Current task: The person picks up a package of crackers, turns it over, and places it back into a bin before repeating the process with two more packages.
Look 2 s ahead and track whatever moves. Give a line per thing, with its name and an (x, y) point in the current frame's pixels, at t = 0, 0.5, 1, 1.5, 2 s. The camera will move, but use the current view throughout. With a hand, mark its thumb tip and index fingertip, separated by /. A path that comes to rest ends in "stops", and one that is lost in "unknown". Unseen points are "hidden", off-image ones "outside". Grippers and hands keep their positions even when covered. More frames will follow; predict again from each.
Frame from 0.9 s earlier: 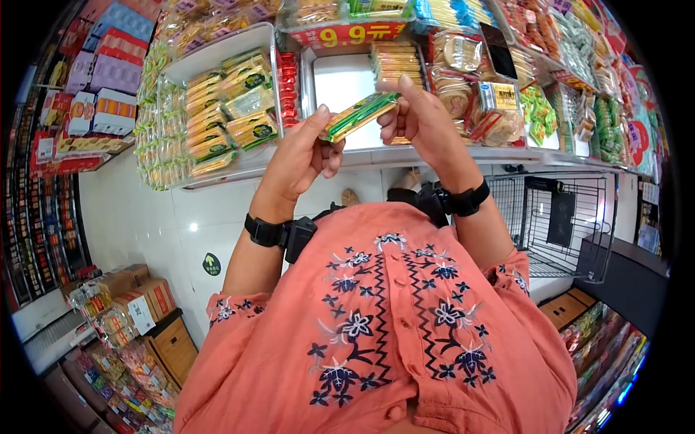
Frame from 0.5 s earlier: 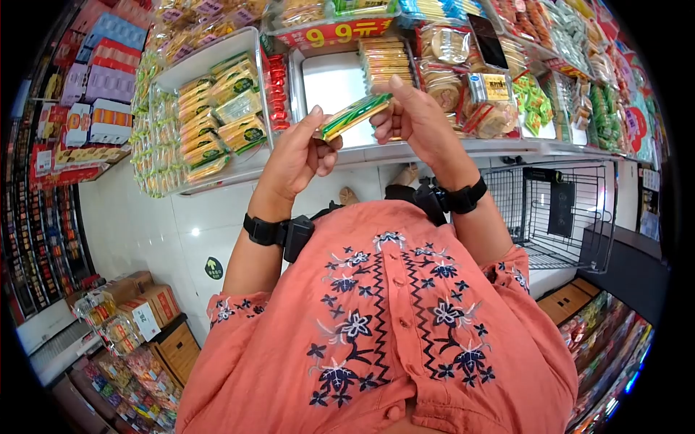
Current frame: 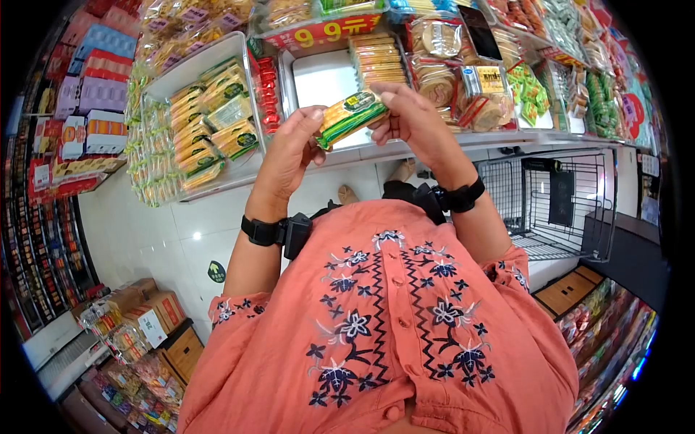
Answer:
green and yellow cracker package: (351, 117) (347, 116) (342, 116) (345, 125) (372, 132)
left hand: (315, 110)/(329, 113) (327, 126)/(323, 110) (330, 129)/(326, 114) (332, 138)/(330, 125) (354, 142)/(353, 130)
right hand: (389, 94)/(372, 93) (385, 106)/(371, 100) (405, 114)/(397, 110) (406, 126)/(403, 123) (408, 122)/(403, 118)

